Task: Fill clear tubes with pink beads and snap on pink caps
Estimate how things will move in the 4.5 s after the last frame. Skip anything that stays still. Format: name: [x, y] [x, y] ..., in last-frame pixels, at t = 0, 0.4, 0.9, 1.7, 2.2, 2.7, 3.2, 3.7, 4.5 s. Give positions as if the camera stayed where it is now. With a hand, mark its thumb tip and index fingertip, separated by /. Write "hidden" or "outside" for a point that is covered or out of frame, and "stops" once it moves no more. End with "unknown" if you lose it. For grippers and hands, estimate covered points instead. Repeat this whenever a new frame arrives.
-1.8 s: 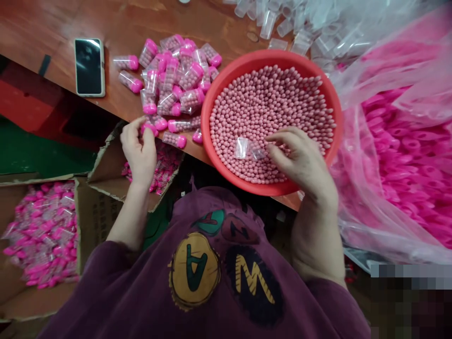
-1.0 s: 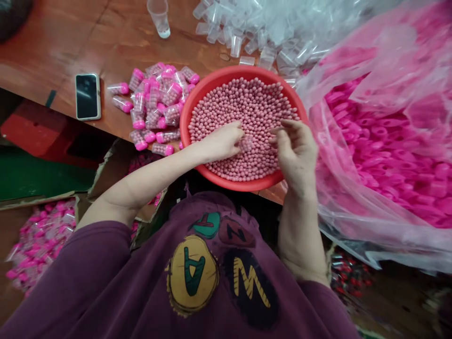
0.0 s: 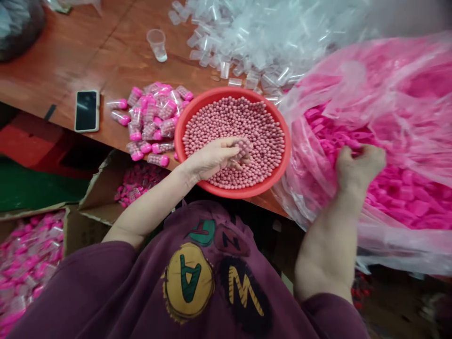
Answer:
clear plastic tube: [242, 150] [230, 155] [227, 157] [229, 159] [230, 159] [215, 139] [222, 147] stops
pink flip cap: [357, 151] [272, 139] [259, 142] [237, 146] [238, 146] [231, 151] [234, 140] [229, 140] [229, 144]
left hand: [246, 149]/[248, 149] [233, 143]/[236, 149] [233, 145]/[234, 156] [231, 149]/[231, 158] [229, 148]/[229, 157] [217, 135]/[214, 134] [231, 144]/[225, 139] [230, 143]/[228, 138] [232, 144]/[229, 140]
right hand: [343, 146]/[353, 149] [276, 145]/[278, 141] [225, 165]/[230, 149] [224, 169]/[238, 157] [224, 168]/[235, 163] [234, 150]/[231, 149] [236, 148]/[232, 140] [231, 139]/[230, 141] [223, 156]/[225, 141]

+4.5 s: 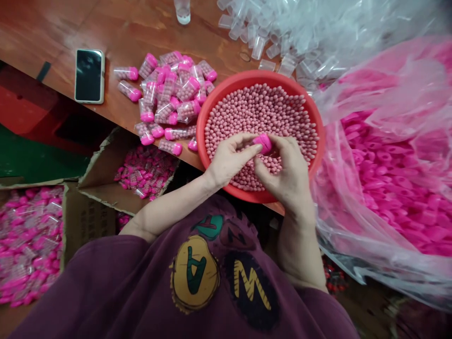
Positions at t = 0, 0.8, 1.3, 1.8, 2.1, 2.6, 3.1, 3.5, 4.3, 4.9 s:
clear plastic tube: hidden hidden hidden [234, 148] [259, 147] [268, 147] [278, 147] [267, 155] [261, 154] [263, 154]
pink flip cap: [263, 143] [259, 144] [253, 146] hidden hidden hidden hidden hidden hidden hidden
pink flip cap: hidden hidden hidden hidden hidden hidden [367, 159] [344, 134] [273, 141] [277, 140]
right hand: [252, 156]/[258, 139] [242, 161]/[255, 141] [236, 167]/[254, 136] [233, 156]/[229, 145] [258, 141]/[255, 148] [348, 169]/[337, 163] [360, 152]/[361, 150] [340, 151]/[347, 139] [284, 150]/[279, 138] [287, 147]/[281, 142]

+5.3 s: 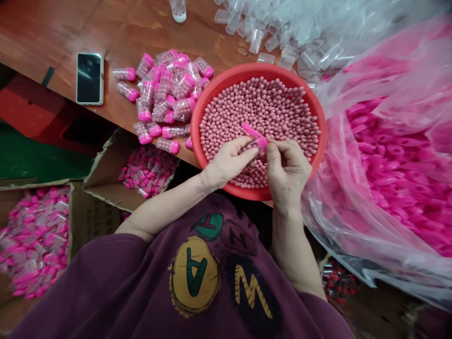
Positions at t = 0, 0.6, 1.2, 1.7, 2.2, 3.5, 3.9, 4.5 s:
clear plastic tube: [253, 148] [251, 150] [253, 149] [261, 162] [251, 149] [157, 145] hidden hidden
pink flip cap: [257, 137] [256, 140] [257, 137] [273, 157] [261, 138] [160, 136] hidden hidden
left hand: [267, 146]/[269, 146] [269, 142]/[260, 146] [267, 136]/[265, 140] [282, 156]/[276, 160] [263, 136]/[260, 144] [168, 144]/[166, 128] unknown
right hand: [270, 143]/[263, 147] [266, 150]/[257, 142] [267, 144]/[258, 139] [285, 140]/[266, 129] unknown

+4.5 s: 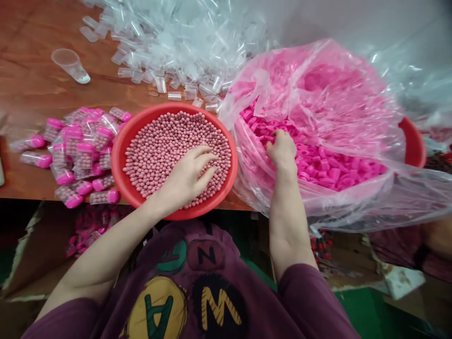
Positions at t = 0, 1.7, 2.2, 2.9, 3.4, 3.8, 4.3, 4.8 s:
handful of clear plastic tubes: hidden hidden [200, 81] [178, 147] [172, 176] stops
clear plastic tube: hidden hidden hidden hidden hidden [172, 156] [157, 149] [156, 148]
left hand: [213, 166]/[220, 162] [203, 71]/[182, 76] [201, 50]/[188, 62] [168, 146]/[168, 123] [153, 153]/[158, 139] [174, 158]/[165, 150] [160, 153]/[150, 157] [188, 176]/[185, 164]
right hand: [269, 142]/[270, 135] [221, 53]/[233, 52] unknown

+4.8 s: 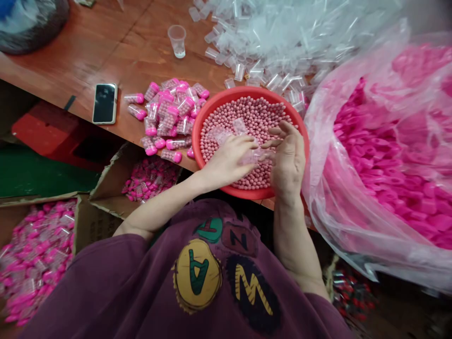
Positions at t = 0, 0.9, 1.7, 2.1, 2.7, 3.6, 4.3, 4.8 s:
clear plastic tube: [239, 127] [231, 107] [270, 135] [274, 123] [253, 149] [250, 158] [254, 150] [252, 150]
pink flip cap: hidden hidden hidden [399, 139] [262, 133] [255, 142] [270, 143] [258, 137]
left hand: [256, 163]/[258, 151] [233, 117]/[237, 109] [262, 147]/[262, 143] [275, 135]/[276, 129] [252, 143]/[262, 139] [247, 151]/[257, 149] [251, 146]/[255, 139] [261, 148]/[256, 144]
right hand: [288, 135]/[276, 119] [230, 132]/[227, 136] [358, 139]/[362, 138] [379, 136]/[400, 130] [268, 143]/[266, 133] [262, 151]/[258, 146] [272, 153]/[273, 147] [264, 146]/[260, 143]

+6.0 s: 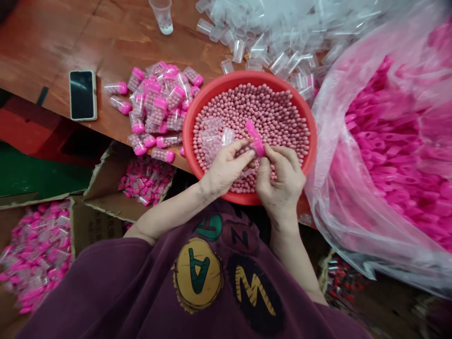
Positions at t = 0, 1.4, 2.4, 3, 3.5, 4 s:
clear plastic tube: [248, 155] [261, 159] [256, 159] [256, 163] [249, 163] [165, 89]
pink flip cap: [256, 141] [273, 148] [264, 148] [263, 153] [254, 155] [170, 80]
left hand: [259, 148]/[257, 141] [276, 164]/[276, 157] [265, 148]/[264, 154] [268, 157]/[265, 158] [266, 157]/[257, 155] [181, 88]/[174, 69]
right hand: [265, 159]/[258, 146] [247, 165]/[272, 133] [241, 172]/[258, 138] [246, 167]/[256, 151] [241, 167]/[250, 152] [227, 136]/[233, 136]

